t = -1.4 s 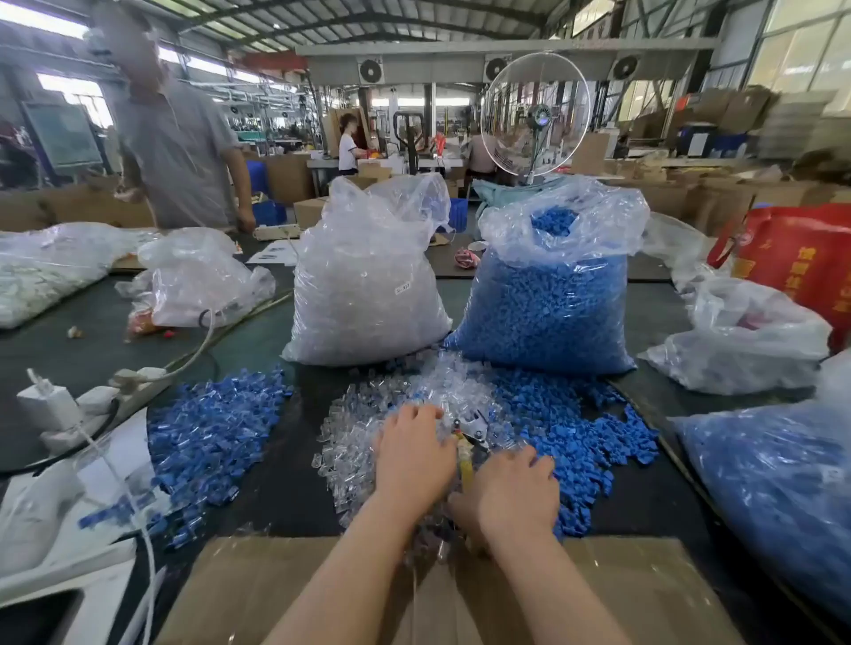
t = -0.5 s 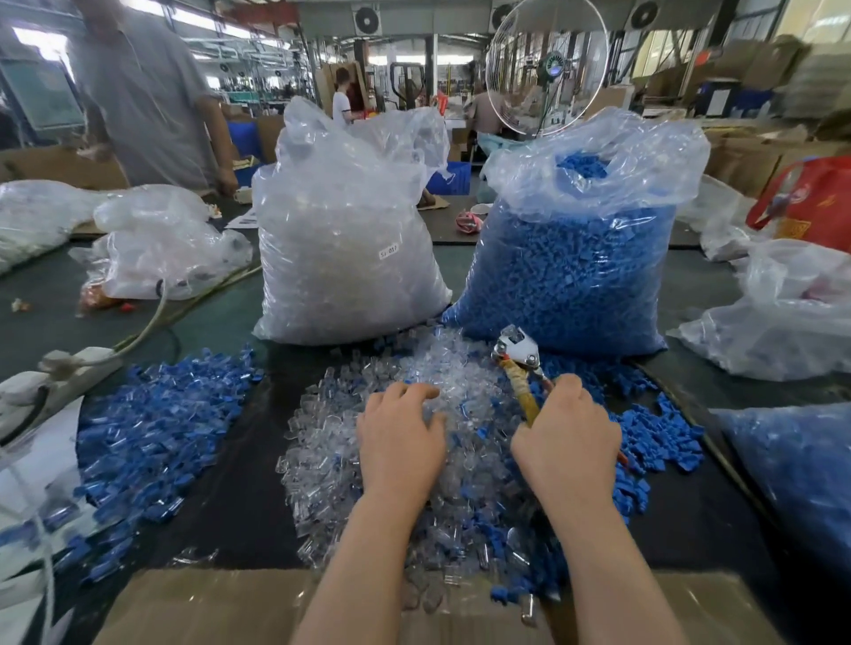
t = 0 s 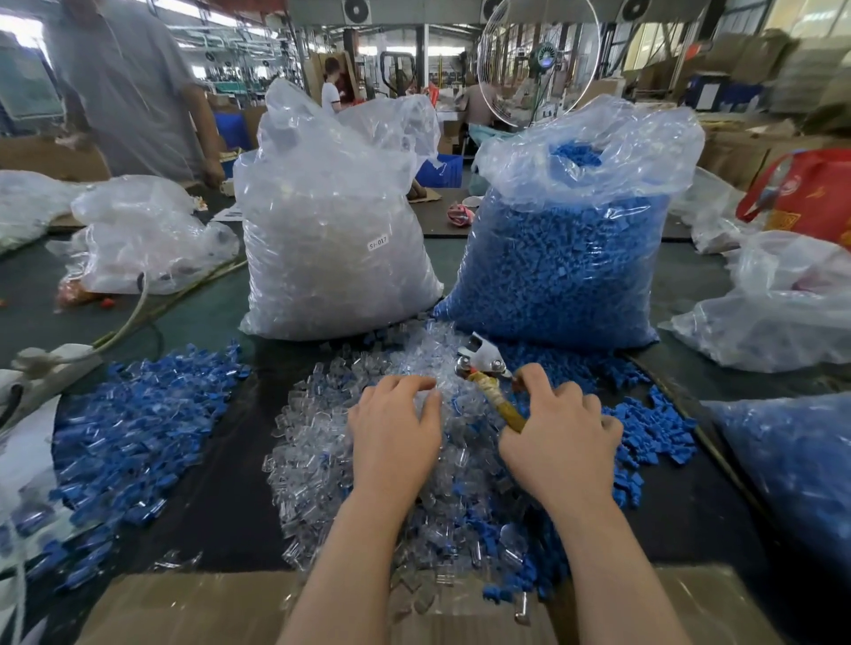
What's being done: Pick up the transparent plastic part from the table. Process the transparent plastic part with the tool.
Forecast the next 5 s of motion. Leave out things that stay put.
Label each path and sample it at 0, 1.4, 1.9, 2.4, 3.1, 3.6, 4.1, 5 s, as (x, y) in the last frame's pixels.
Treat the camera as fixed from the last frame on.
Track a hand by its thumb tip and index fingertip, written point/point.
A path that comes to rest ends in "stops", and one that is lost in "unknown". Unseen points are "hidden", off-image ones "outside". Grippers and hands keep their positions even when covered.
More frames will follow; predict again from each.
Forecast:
metal pliers with yellow taped handle: (489, 380) (536, 393) (527, 380) (516, 359) (525, 396) (523, 400) (511, 367) (480, 351)
small transparent plastic part: hidden hidden (440, 411) (445, 394) (441, 397) (442, 402) (438, 393) (441, 385)
left hand: (435, 386)/(434, 375) (433, 402)/(434, 406) (443, 402)/(439, 400) (457, 395)/(445, 383) (437, 394)/(443, 390) (443, 400)/(449, 400) (441, 386)/(441, 388) (439, 386)/(437, 379)
right hand: (510, 418)/(528, 370) (556, 436)/(574, 427) (540, 419)/(553, 421) (503, 395)/(515, 410) (544, 435)/(558, 434) (543, 438)/(555, 439) (507, 403)/(514, 414) (462, 388)/(477, 408)

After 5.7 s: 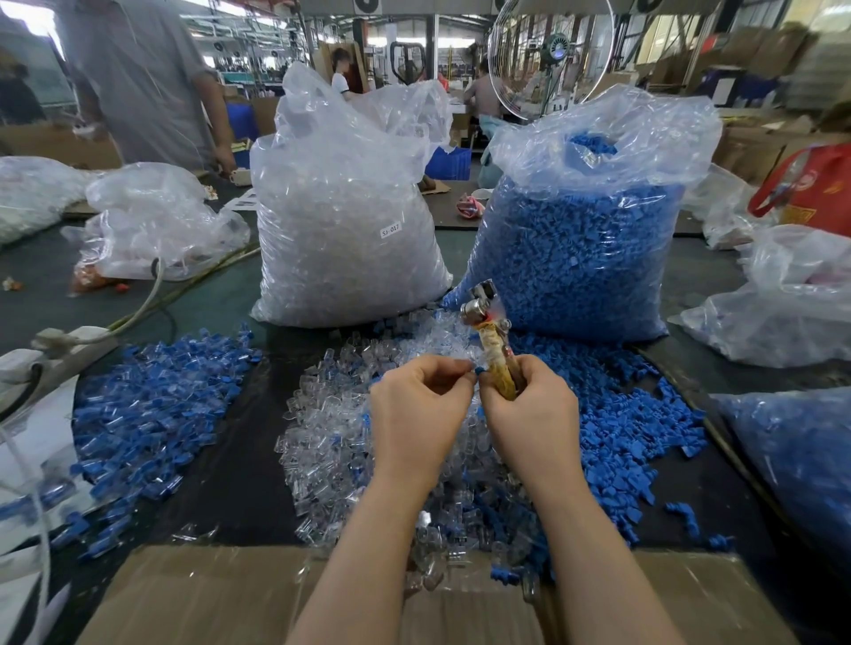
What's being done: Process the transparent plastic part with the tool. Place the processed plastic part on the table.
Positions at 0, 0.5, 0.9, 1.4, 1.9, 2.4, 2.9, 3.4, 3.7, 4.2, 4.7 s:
metal pliers with yellow taped handle: (492, 339) (497, 333) (503, 337) (471, 368) (469, 369) (465, 373) (461, 372) (522, 379) (549, 381) (537, 395) (534, 396)
small transparent plastic part: (473, 368) (474, 369) (458, 356) (432, 346) (427, 340) (426, 342) (411, 339) hidden hidden hidden hidden
left hand: (470, 374)/(473, 363) (470, 373)/(469, 369) (456, 362)/(452, 357) (428, 350)/(426, 346) (421, 348)/(420, 343) (421, 348)/(420, 343) (406, 346)/(404, 342) (235, 395)/(235, 387) (272, 371)/(264, 363) (393, 395)/(397, 385) (422, 386)/(419, 375)
right hand: (478, 374)/(492, 388) (477, 374)/(475, 384) (481, 378)/(485, 389) (464, 420)/(474, 414) (464, 424)/(475, 413) (476, 429)/(477, 419) (472, 422)/(470, 416) (536, 406)/(545, 372) (565, 425)/(583, 417) (559, 433)/(569, 429) (559, 433)/(567, 435)

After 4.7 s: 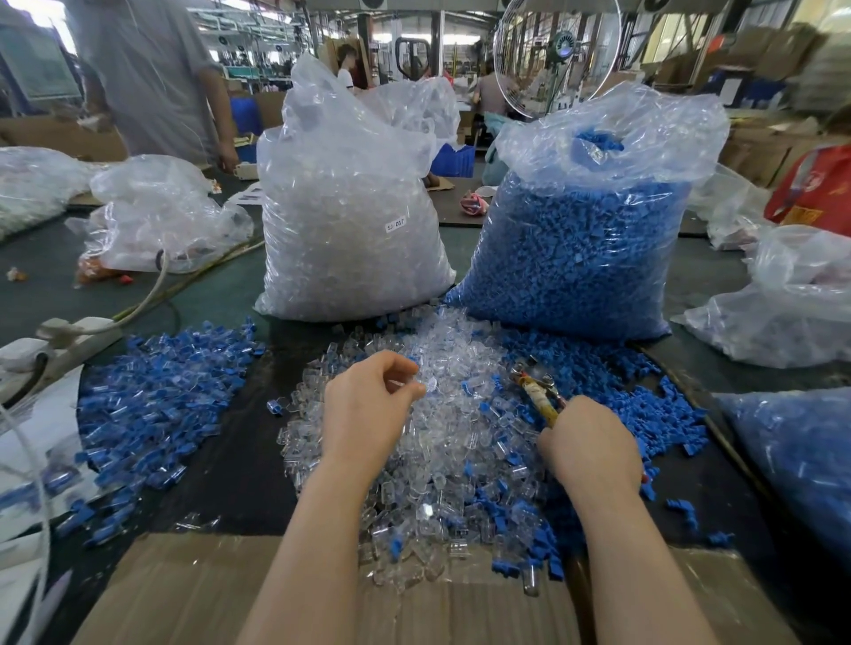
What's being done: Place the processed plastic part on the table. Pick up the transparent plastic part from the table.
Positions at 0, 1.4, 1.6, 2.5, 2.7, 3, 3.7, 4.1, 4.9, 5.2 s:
metal pliers with yellow taped handle: (535, 391) (535, 344) (518, 324) (525, 327) (522, 327) (515, 331) (513, 328) (503, 333) (481, 365) (479, 366)
small transparent plastic part: (418, 379) (450, 371) (481, 361) (472, 358) (471, 357) (480, 358) (472, 356) (479, 354) (443, 338) (442, 337)
left hand: (423, 380)/(420, 368) (450, 370)/(451, 363) (476, 367)/(473, 361) (469, 362)/(463, 351) (470, 362)/(467, 351) (486, 363)/(475, 358) (469, 361)/(465, 352) (477, 360)/(479, 348) (439, 342)/(441, 338) (439, 340)/(439, 336)
right hand: (559, 429)/(567, 430) (519, 372)/(524, 380) (488, 362)/(489, 362) (499, 351)/(495, 368) (491, 352)/(489, 362) (489, 353)/(486, 364) (484, 357)/(491, 368) (486, 358)/(493, 372) (474, 408)/(481, 404) (478, 414)/(481, 404)

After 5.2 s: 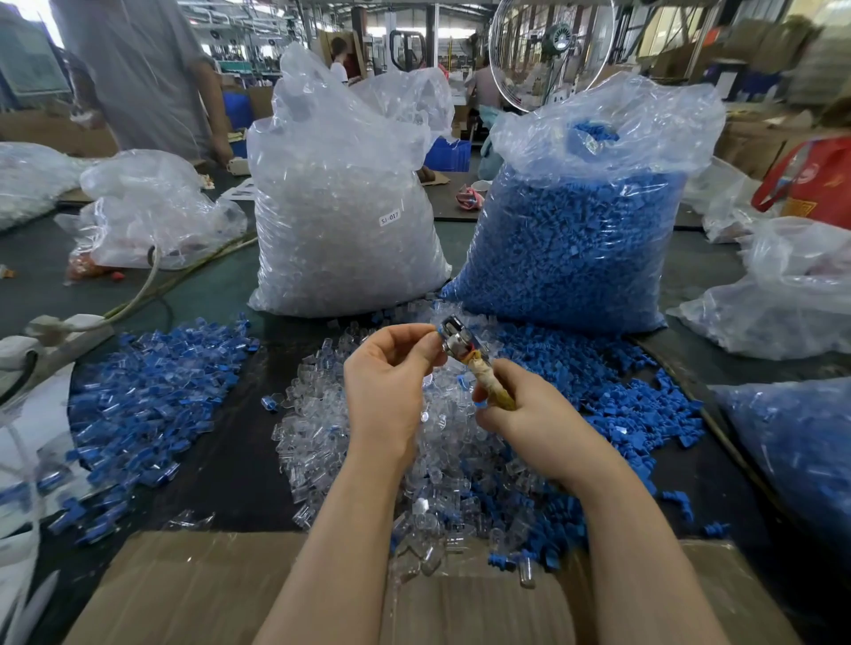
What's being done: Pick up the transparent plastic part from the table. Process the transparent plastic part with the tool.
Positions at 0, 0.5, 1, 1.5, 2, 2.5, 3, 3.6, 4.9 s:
metal pliers with yellow taped handle: (477, 362) (474, 364) (510, 365) (544, 371) (541, 380) (548, 372) (538, 356) (528, 348) (495, 343)
small transparent plastic part: hidden hidden hidden hidden hidden hidden hidden (408, 368) (467, 361)
left hand: (436, 336)/(436, 331) (433, 339)/(435, 331) (237, 377)/(238, 378) (347, 366)/(332, 351) (387, 390)/(387, 389) (396, 392)/(403, 383) (395, 397)/(400, 391) (403, 371)/(409, 366) (465, 361)/(454, 363)
right hand: (476, 410)/(479, 399) (481, 411)/(478, 407) (509, 379)/(520, 365) (554, 409)/(577, 403) (556, 420)/(574, 411) (557, 403)/(570, 400) (531, 376)/(553, 379) (515, 370)/(530, 372) (477, 366)/(494, 383)

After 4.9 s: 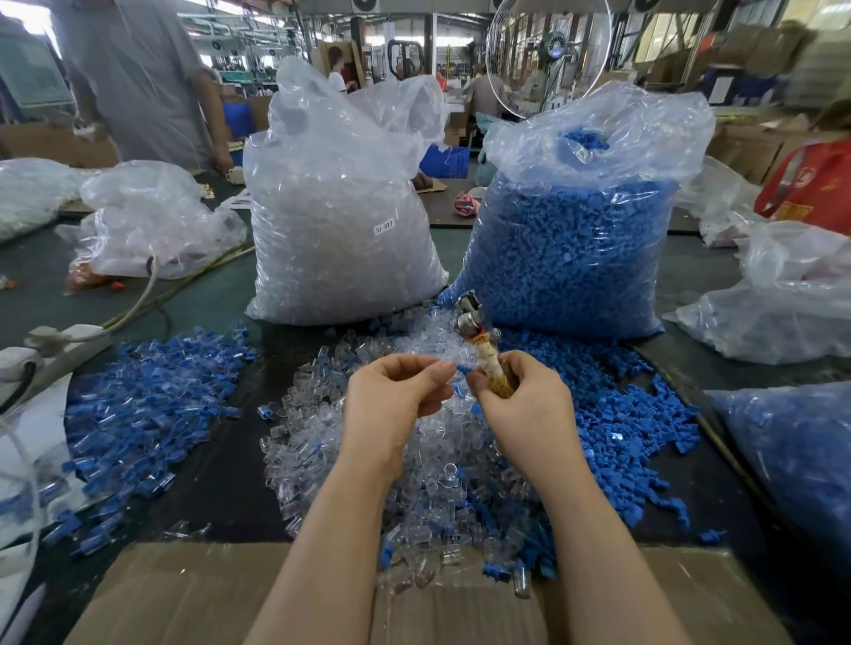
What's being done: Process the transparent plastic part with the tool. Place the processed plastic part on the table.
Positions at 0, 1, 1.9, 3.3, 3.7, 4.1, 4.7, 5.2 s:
metal pliers with yellow taped handle: (485, 348) (488, 342) (469, 363) (506, 366) (551, 377) (543, 392) (541, 393) (544, 378)
small transparent plastic part: (457, 367) (469, 371) (437, 341) (328, 335) (300, 349) (272, 365) stops
left hand: (456, 367)/(445, 369) (464, 377)/(468, 374) (431, 350)/(433, 348) (333, 345)/(333, 343) (233, 390)/(243, 374) (437, 407)/(421, 384) (427, 390)/(426, 387) (424, 377)/(429, 368)
right hand: (468, 372)/(485, 389) (474, 369)/(482, 383) (466, 402)/(471, 404) (509, 395)/(518, 396) (553, 408)/(580, 404) (552, 426)/(571, 420) (550, 420)/(561, 413) (551, 411)/(562, 405)

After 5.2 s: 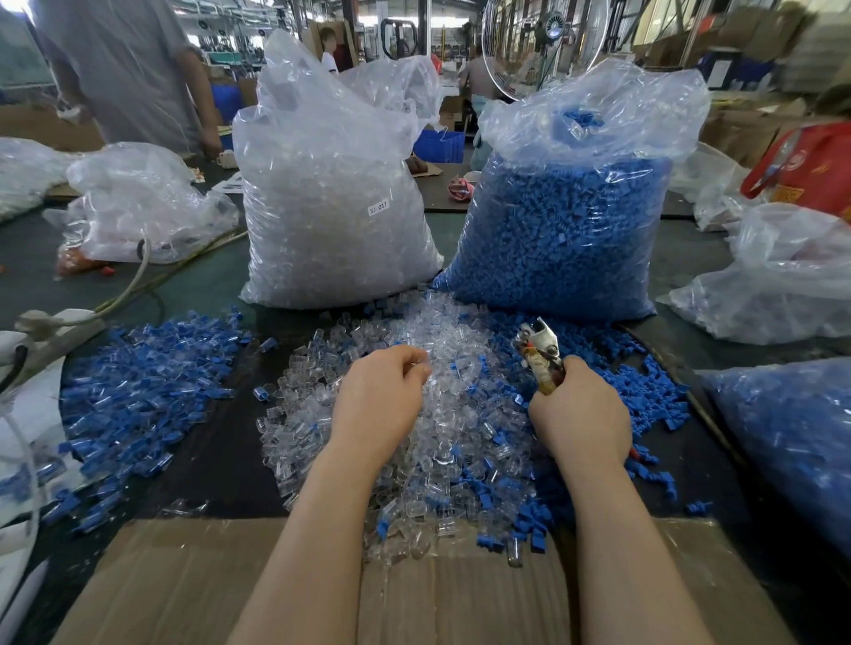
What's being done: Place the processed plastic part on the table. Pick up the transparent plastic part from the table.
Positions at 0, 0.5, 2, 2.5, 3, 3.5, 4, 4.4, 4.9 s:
metal pliers with yellow taped handle: (540, 359) (529, 353) (496, 330) (500, 324) (517, 317) (519, 311) (530, 307) (521, 308) (530, 304)
small blue plastic insert: hidden hidden (477, 348) (478, 344) (478, 341) (479, 337) (486, 332) stops
left hand: (422, 358)/(426, 350) (448, 377)/(441, 369) (467, 350)/(475, 339) (472, 346)/(480, 335) (462, 339)/(457, 338) (461, 349)/(451, 335) (469, 348)/(459, 334) (465, 342)/(455, 331) (456, 344)/(452, 337)
right hand: (547, 391)/(558, 385) (533, 383)/(542, 384) (474, 354)/(480, 363) (475, 341)/(486, 367) (489, 337)/(493, 356) (490, 333)/(490, 342) (497, 330)/(496, 337) stops

